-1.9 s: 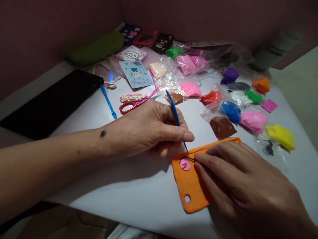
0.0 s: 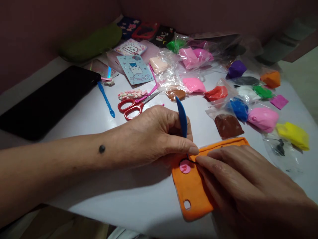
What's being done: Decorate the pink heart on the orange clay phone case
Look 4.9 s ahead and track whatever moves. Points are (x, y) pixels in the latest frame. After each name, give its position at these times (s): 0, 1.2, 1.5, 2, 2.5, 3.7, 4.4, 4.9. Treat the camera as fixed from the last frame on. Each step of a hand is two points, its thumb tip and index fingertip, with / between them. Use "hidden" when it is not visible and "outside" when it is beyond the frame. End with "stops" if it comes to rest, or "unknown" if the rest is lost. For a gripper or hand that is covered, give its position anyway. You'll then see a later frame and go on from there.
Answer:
blue plastic sculpting knife: (184, 127) (185, 127) (184, 125) (188, 130) stops
left hand: (199, 152)/(196, 157) (201, 152)/(193, 159) (204, 152)/(200, 161) (204, 160)/(205, 166) (202, 158)/(203, 165) (186, 148)/(183, 158) (185, 143)/(188, 153) (184, 146)/(188, 156)
right hand: (209, 168)/(207, 176) (204, 166)/(200, 171) (210, 169)/(203, 172) (200, 169)/(201, 178) (202, 165)/(194, 163) (200, 163)/(198, 169) (199, 164)/(203, 176) (202, 168)/(194, 163)

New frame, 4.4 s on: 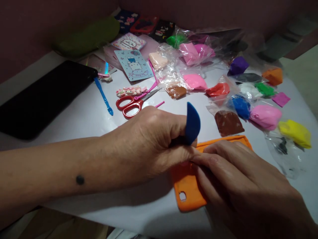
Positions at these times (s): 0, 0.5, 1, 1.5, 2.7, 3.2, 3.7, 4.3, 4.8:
blue plastic sculpting knife: (191, 133) (192, 133) (193, 132) (194, 134) (185, 123) (191, 119) (196, 134) (191, 142) (194, 142)
orange clay phone case: (207, 173) (207, 173) (207, 173) (207, 173) hidden (235, 170) (216, 151) stops
thin black clay outline strip: hidden hidden hidden hidden hidden (212, 182) (199, 168) (211, 172) (214, 173)
bag of dark brown clay: (229, 122) (229, 122) (229, 122) (229, 122) hidden (232, 96) stops
left hand: (188, 145)/(191, 155) (187, 147)/(191, 158) (192, 149)/(192, 160) (196, 152)/(193, 162) (202, 138)/(185, 146) (210, 141)/(198, 152) (214, 155)/(222, 166) (213, 162)/(210, 170) (216, 162)/(214, 172)
right hand: (202, 165)/(206, 177) (205, 169)/(196, 164) (202, 168)/(194, 164) (201, 175)/(208, 187) unknown

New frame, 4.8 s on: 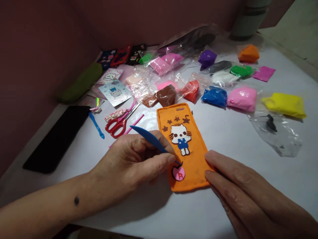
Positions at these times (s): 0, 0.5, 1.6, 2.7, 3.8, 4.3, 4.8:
left hand: (177, 157)/(180, 166) (177, 160)/(179, 169) (178, 161)/(184, 169) (178, 162)/(184, 171) (175, 156)/(180, 161) (178, 158)/(183, 167) (180, 161)/(191, 166)
right hand: (221, 210)/(202, 182) (223, 207)/(203, 184) (236, 205)/(203, 180) (222, 208)/(203, 180) (222, 216)/(205, 179) (224, 219)/(205, 181) (230, 213)/(208, 179)

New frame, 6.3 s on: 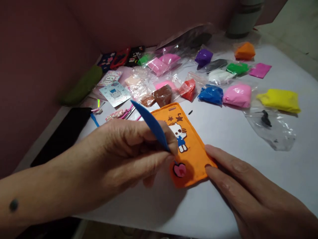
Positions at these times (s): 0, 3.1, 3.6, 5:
blue plastic sculpting knife: (157, 131) (153, 126) (159, 139) (161, 140)
left hand: (175, 160)/(188, 169) (172, 144)/(176, 145) (172, 160)/(174, 163) (178, 161)/(178, 165)
right hand: (232, 185)/(205, 167) (219, 180)/(199, 170) (235, 192)/(208, 173) (232, 195)/(205, 175)

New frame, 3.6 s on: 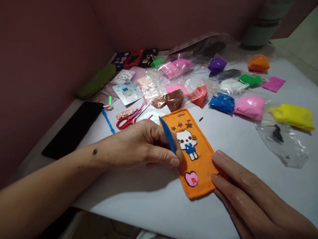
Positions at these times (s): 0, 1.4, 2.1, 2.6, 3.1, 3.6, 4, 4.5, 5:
blue plastic sculpting knife: (170, 141) (172, 143) (172, 140) (171, 144) (170, 148) (170, 146) (156, 108) (153, 107) (159, 110)
orange clay phone case: (188, 151) (188, 151) (188, 151) (188, 151) (188, 151) (188, 151) (192, 153) (166, 152) (169, 155)
thin black clay outline strip: (186, 173) (186, 173) (186, 173) (186, 173) (186, 173) (186, 173) (182, 173) (149, 166) (152, 167)
small black clay offcut: (201, 119) (201, 119) (201, 119) (201, 119) (201, 119) (201, 119) (201, 119) (201, 119) (227, 119)
left hand: (183, 164)/(184, 167) (189, 166)/(188, 170) (186, 162)/(186, 167) (188, 162)/(197, 164) (189, 165)/(196, 166) (187, 165)/(197, 170) (171, 122)/(166, 137) (154, 118)/(145, 130) (159, 121)/(152, 136)
right hand: (242, 204)/(214, 181) (238, 206)/(211, 182) (240, 206)/(213, 184) (240, 202)/(207, 178) (235, 195)/(210, 180) (239, 204)/(210, 177) (223, 203)/(206, 181) (233, 184)/(215, 160) (197, 129)/(199, 119)

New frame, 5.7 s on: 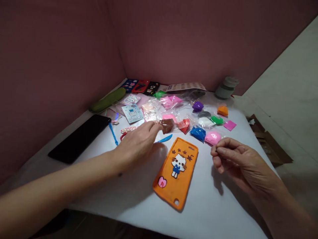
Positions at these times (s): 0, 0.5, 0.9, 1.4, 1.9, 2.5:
orange clay phone case: (176, 172) (179, 172) (190, 163) stops
thin black clay outline strip: (161, 177) (164, 178) (173, 178) (184, 179) stops
small black clay offcut: (217, 150) (214, 157) (220, 162) (203, 179) (181, 202) (166, 208)
left hand: (160, 149)/(163, 138) (174, 203)/(171, 166) (191, 193)/(182, 169) (203, 200)/(203, 188) (176, 198)/(184, 200) (165, 205)/(167, 202)
right hand: (216, 148)/(216, 149) (214, 156)/(212, 153) (217, 159)/(213, 157) (205, 191)/(198, 182) (188, 203)/(182, 187) (177, 212)/(171, 209)

